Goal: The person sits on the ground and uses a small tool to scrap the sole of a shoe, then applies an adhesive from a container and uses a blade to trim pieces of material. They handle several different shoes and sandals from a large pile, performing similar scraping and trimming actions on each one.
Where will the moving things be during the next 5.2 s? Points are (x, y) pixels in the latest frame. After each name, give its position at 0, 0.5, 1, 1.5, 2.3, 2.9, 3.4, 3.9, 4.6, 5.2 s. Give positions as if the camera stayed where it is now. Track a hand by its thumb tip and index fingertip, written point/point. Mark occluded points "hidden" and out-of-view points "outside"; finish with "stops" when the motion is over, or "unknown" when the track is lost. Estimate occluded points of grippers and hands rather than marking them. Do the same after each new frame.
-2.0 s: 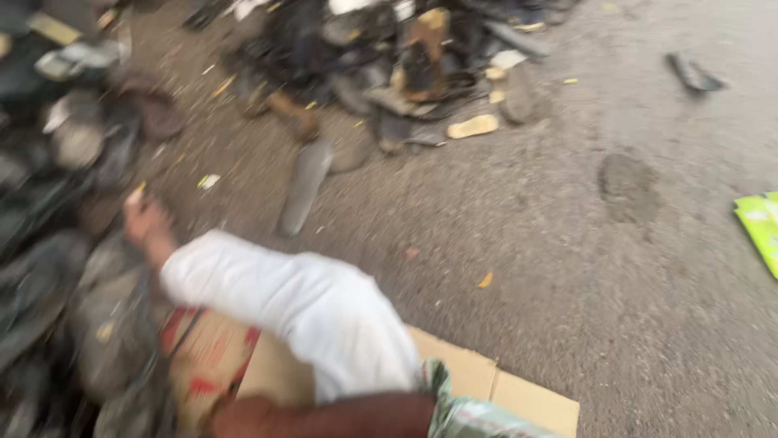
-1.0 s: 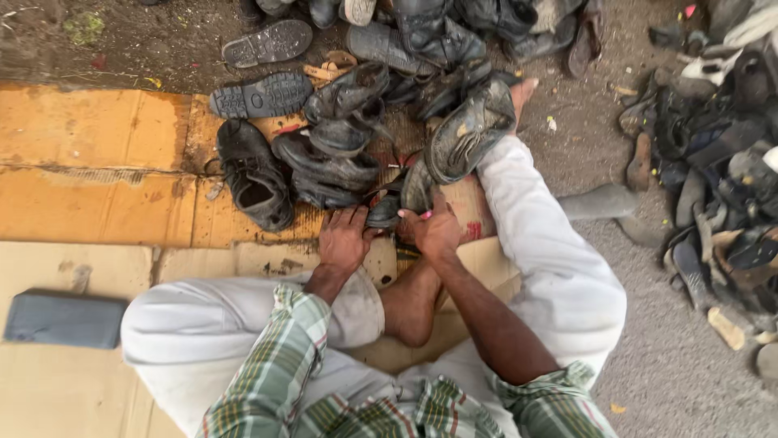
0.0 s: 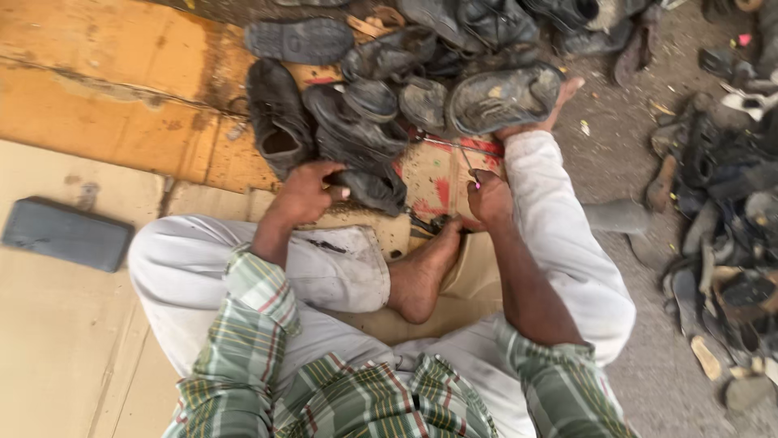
pink-handled knife: (473, 178) (433, 219) (467, 260) (442, 271) (442, 217) hidden hidden (423, 225) (407, 258) (427, 265)
small black shoe: (368, 187) (386, 198) (429, 181) (421, 165) (418, 180) (415, 183) (418, 188) (418, 194) (423, 200) (421, 205)
left hand: (342, 186)/(338, 164) (370, 223)/(340, 203) (411, 210)/(415, 194) (414, 202)/(409, 191) (417, 198)/(414, 183) (412, 197)/(410, 189) (413, 197)/(411, 188) (415, 196)/(413, 189) (415, 196)/(416, 192) (399, 209)/(424, 193)
right hand: (471, 179)/(473, 172) (422, 223)/(428, 204) (464, 278)/(464, 252) (444, 300)/(440, 273) (452, 238)/(451, 241) (433, 207)/(435, 209) (442, 208)/(439, 212) (419, 235)/(416, 244) (410, 247)/(406, 244) (422, 269)/(420, 263)

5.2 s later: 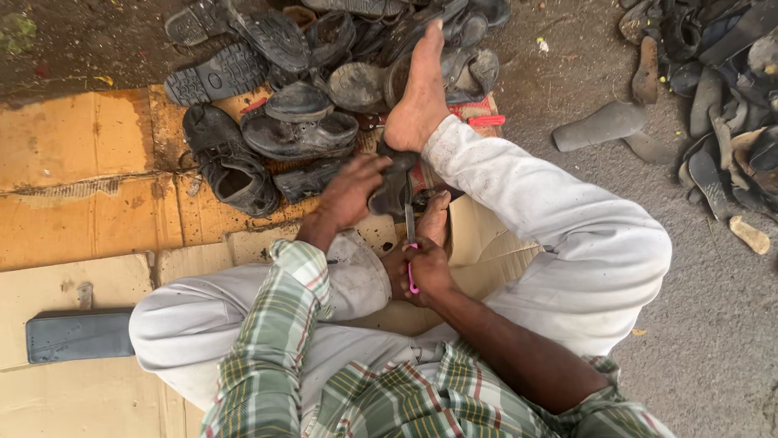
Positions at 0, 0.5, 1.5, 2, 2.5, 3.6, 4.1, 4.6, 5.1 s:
pink-handled knife: (411, 243) (452, 207) (422, 207) (426, 189) (421, 200) (418, 232) (400, 217) (386, 211) (379, 209)
small black shoe: (393, 185) (386, 181) (382, 176) (382, 178) (380, 174) (380, 177) (379, 160) (362, 145) (345, 147)
left hand: (366, 198)/(385, 174) (407, 216)/(412, 204) (397, 171)/(389, 174) (396, 175)/(389, 176) (392, 173)/(384, 175) (371, 200)/(364, 184) (376, 169)/(368, 164) (367, 167)/(364, 164) (357, 161)/(353, 169)
right hand: (406, 249)/(404, 243) (447, 205)/(445, 199) (423, 209)/(415, 208) (432, 190)/(428, 183) (423, 201)/(422, 210) (417, 235)/(410, 228) (399, 214)/(391, 205) (379, 193)/(375, 201) (379, 215)/(367, 206)

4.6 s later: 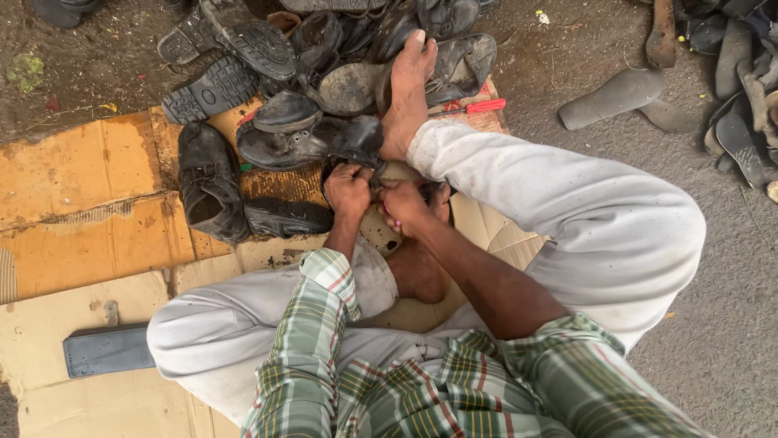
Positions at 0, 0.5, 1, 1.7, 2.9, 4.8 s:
pink-handled knife: (389, 212) (380, 212) (370, 235) (390, 244) (403, 230) (397, 193)
small black shoe: (361, 148) (345, 151) (338, 155) (386, 175) (391, 185) (384, 204)
left hand: (367, 169)/(364, 166) (358, 164)/(354, 172) (343, 165)/(342, 168) (386, 200)/(373, 204) (376, 197)/(376, 190) (371, 204)/(362, 216)
right hand: (381, 194)/(378, 203) (380, 217)/(368, 209) (377, 248)/(370, 239) (393, 254)/(391, 257) (404, 241)/(407, 218) (414, 202)/(409, 197)

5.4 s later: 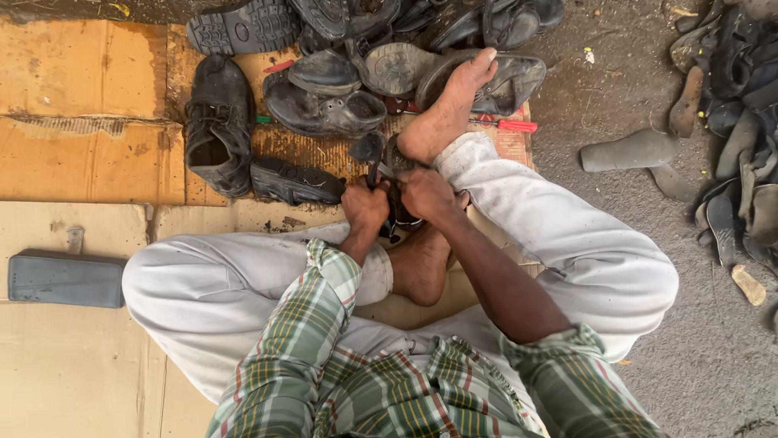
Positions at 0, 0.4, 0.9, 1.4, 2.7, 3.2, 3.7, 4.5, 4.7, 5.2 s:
pink-handled knife: (391, 176) (399, 203) (401, 218) (404, 238) (473, 207) (470, 200) (460, 215) (451, 262) (427, 275) (429, 265)
small black shoe: (391, 183) (389, 187) (395, 179) (389, 186) (407, 167) outside hidden hidden hidden hidden
black shoe with ridged sole: (297, 183) (297, 183) (297, 183) (297, 183) (297, 183) (297, 183) (335, 182) (332, 191) (322, 186) (359, 177)
left hand: (386, 182)/(374, 190) (385, 181)/(374, 181) (381, 180)/(366, 182) (345, 185)/(336, 183) (426, 187)/(403, 197) (264, 155)/(246, 154) (339, 194)/(329, 161) (324, 196)/(302, 188) (317, 192)/(290, 192) (347, 167)/(331, 160)
right hand: (409, 189)/(398, 180) (412, 214)/(405, 205) (416, 227)/(409, 214) (421, 253)/(412, 243) (471, 215)/(468, 200) (473, 209)/(467, 196) (465, 228)/(459, 211) (465, 279)/(453, 254) (440, 296)/(427, 268) (435, 287)/(424, 262)

